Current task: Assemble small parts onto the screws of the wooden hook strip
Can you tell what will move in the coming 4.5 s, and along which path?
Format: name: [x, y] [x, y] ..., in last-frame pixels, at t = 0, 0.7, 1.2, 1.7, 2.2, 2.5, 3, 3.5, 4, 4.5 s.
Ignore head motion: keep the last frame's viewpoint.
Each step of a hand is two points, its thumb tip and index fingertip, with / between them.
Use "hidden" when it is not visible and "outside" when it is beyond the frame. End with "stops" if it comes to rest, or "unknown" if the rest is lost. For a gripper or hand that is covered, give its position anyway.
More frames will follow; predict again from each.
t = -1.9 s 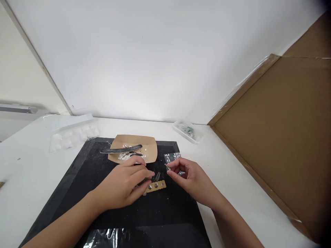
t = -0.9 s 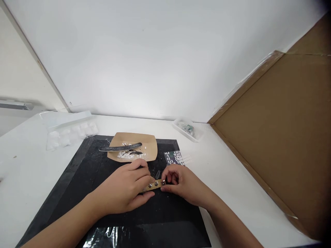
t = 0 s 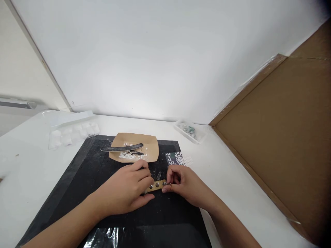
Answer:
left hand: [153, 196]/[152, 188] [150, 195]/[148, 187] [148, 191]/[149, 186] [148, 191]/[148, 187] [153, 197]/[149, 184] [149, 175]/[147, 176] [136, 167]/[154, 152] [145, 173]/[154, 154] [145, 174]/[155, 163] [146, 173]/[152, 168]
right hand: [163, 191]/[169, 185] [160, 190]/[166, 185] [164, 183]/[165, 184] [166, 182]/[164, 185] [173, 177]/[172, 172] [186, 153]/[181, 158] [187, 149]/[186, 157] [184, 156]/[191, 136] [180, 164]/[179, 152] [183, 164]/[185, 154]

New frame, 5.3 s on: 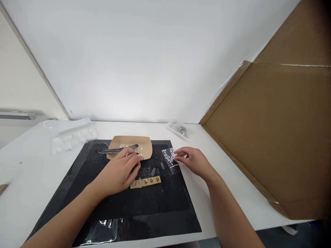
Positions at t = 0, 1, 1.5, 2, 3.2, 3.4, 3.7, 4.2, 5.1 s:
white adhesive dot sheet: [174, 158] [174, 161] [176, 165] [187, 152] [155, 166] stops
clear plastic sheet with sparse white tabs: [170, 159] [170, 158] [170, 160] [179, 151] [186, 157] stops
left hand: [138, 166]/[144, 161] [139, 167]/[144, 163] [138, 166]/[143, 162] [141, 169]/[144, 165] [152, 176]/[153, 164] [151, 176]/[151, 162] [150, 179]/[155, 170] [151, 176]/[153, 173] [149, 174]/[154, 174]
right hand: [175, 157]/[174, 155] [179, 168]/[181, 166] [179, 167]/[180, 161] [181, 152]/[187, 154] [153, 184]/[166, 170] [154, 181]/[165, 170] [155, 178]/[172, 176] [157, 179]/[169, 182] [158, 177]/[166, 177]

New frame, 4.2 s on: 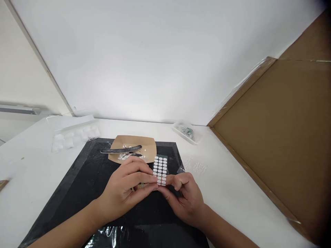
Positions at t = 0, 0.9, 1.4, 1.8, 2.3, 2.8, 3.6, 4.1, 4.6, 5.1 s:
white adhesive dot sheet: [160, 170] [160, 172] [158, 170] [171, 153] [175, 158] stops
left hand: [155, 184]/[158, 182] [153, 181]/[158, 181] [152, 180]/[158, 181] [152, 178]/[155, 180] [154, 182]/[156, 182] [155, 187]/[158, 186] [155, 187]/[158, 188] [155, 187]/[157, 188] [155, 195]/[154, 183] [152, 192]/[147, 188]
right hand: [161, 187]/[175, 192] [163, 185]/[171, 186] [164, 182]/[171, 182] [178, 161]/[179, 161] [167, 178]/[166, 172] [161, 188]/[160, 184] [160, 190]/[160, 192] [159, 188]/[159, 189] [164, 179]/[164, 183] [158, 184]/[158, 186]

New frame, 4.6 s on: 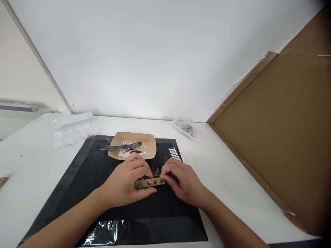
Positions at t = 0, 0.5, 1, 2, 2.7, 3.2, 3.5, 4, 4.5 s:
left hand: [155, 190]/[154, 178] [152, 187]/[147, 183] [153, 184]/[148, 182] [152, 189]/[148, 184] [151, 186]/[148, 181] [151, 187]/[146, 186] [151, 187]/[146, 186] [150, 186]/[148, 185] [148, 184]/[149, 185]
right hand: [164, 175]/[164, 178] [158, 180]/[159, 181] [155, 180]/[155, 180] [154, 180]/[153, 181] stops

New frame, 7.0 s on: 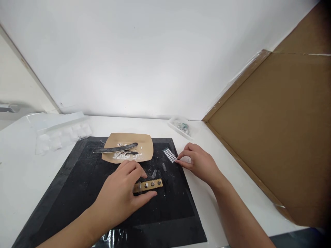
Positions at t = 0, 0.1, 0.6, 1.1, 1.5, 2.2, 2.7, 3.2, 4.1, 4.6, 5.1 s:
left hand: [150, 189]/[144, 179] [151, 189]/[145, 179] [151, 188]/[145, 178] [153, 192]/[149, 180] [154, 191]/[152, 179] [154, 186]/[152, 186] [153, 186]/[154, 188] [153, 185]/[154, 188] [153, 186]/[155, 186] stops
right hand: [178, 160]/[180, 159] [178, 160]/[181, 161] [180, 160]/[181, 163] [181, 158]/[181, 161] [182, 149]/[182, 151] [158, 179]/[158, 180] [158, 182]/[160, 184] [158, 183]/[160, 186] [165, 181]/[168, 186] [165, 182]/[167, 186] [165, 184]/[165, 185]

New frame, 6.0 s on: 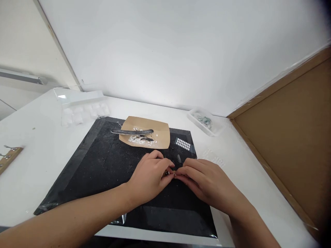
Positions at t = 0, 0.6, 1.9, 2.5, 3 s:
left hand: [173, 174]/[174, 169] [170, 174]/[173, 170] [169, 173]/[170, 170] [171, 182]/[169, 169] [169, 181]/[168, 170]
right hand: [180, 174]/[180, 176] [180, 176]/[180, 173] [193, 148]/[195, 156] [191, 148]/[190, 148] [189, 147]/[190, 150]

